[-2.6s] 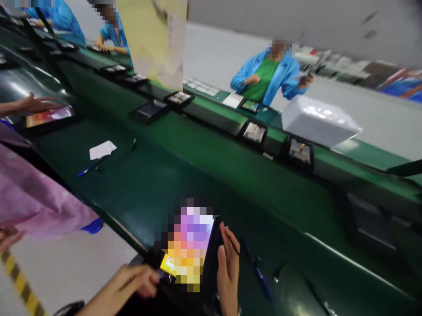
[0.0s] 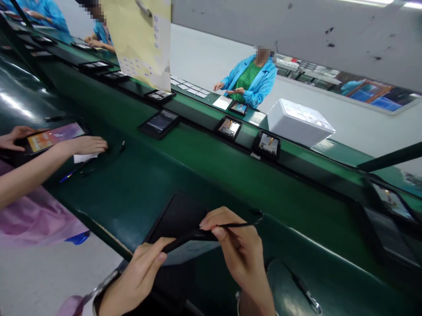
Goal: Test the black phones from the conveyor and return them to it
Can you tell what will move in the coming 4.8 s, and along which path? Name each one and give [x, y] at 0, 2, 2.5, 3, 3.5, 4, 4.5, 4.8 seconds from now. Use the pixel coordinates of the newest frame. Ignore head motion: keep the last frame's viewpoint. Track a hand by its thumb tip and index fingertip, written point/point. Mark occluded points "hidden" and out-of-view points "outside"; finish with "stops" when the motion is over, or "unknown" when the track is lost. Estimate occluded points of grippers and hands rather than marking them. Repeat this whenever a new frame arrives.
black touchscreen phone: [191, 246] [171, 249] [184, 251] [183, 255] [183, 266] [176, 278] [169, 288] [168, 286]
short black cable: [239, 225] [177, 165] [201, 175] [202, 180] hidden hidden hidden hidden
left hand: [160, 252]/[173, 238] [128, 232]/[142, 225] [168, 219]/[187, 222] [170, 223]/[193, 230] [168, 232]/[192, 245] [155, 238]/[181, 252] [146, 247]/[172, 265] [150, 241]/[175, 255]
right hand: [216, 225]/[204, 226] [135, 172]/[140, 174] [203, 311]/[220, 248] unknown

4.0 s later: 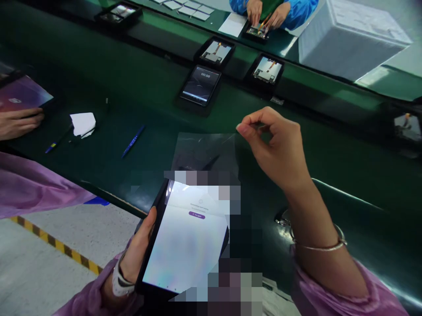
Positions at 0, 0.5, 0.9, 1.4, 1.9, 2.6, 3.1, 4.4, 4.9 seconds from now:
black touchscreen phone: [188, 239] [182, 248] [179, 251] [176, 257] [178, 256] [177, 248] hidden [160, 236] [158, 247]
clear protective film: [206, 160] [206, 158] [208, 156] [211, 151] [212, 154] [216, 152] [210, 162] [194, 150] [201, 148]
left hand: [160, 204]/[191, 214] [151, 213]/[182, 226] [152, 207]/[183, 220] [152, 210]/[195, 216] [153, 218]/[181, 222] [150, 228]/[174, 235] unknown
right hand: [239, 126]/[240, 132] [245, 113]/[246, 122] [245, 114]/[246, 121] [243, 113]/[244, 120] [249, 117]/[248, 122] [255, 113]/[258, 118] [242, 117]/[245, 124] [230, 122]/[234, 130] [239, 118]/[243, 125]

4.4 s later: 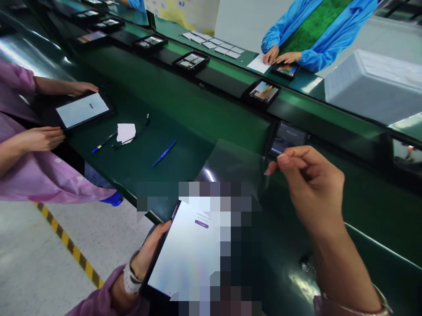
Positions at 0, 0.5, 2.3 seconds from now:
black touchscreen phone: [188, 250] [188, 262] [195, 273]
clear protective film: [234, 174] [240, 173] [255, 174]
left hand: [173, 223]/[191, 231] [173, 239]/[180, 250] [177, 241]/[184, 246]
right hand: [277, 156]/[278, 163] [286, 154]/[288, 160] [320, 143]/[317, 150]

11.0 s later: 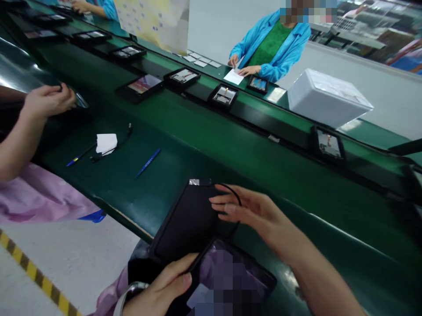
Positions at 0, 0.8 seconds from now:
short black cable with silver USB drive: [228, 188] [198, 183]
left hand: [185, 275]/[194, 256] [193, 266]/[201, 251]
right hand: [222, 199]/[212, 190] [182, 180]/[193, 183]

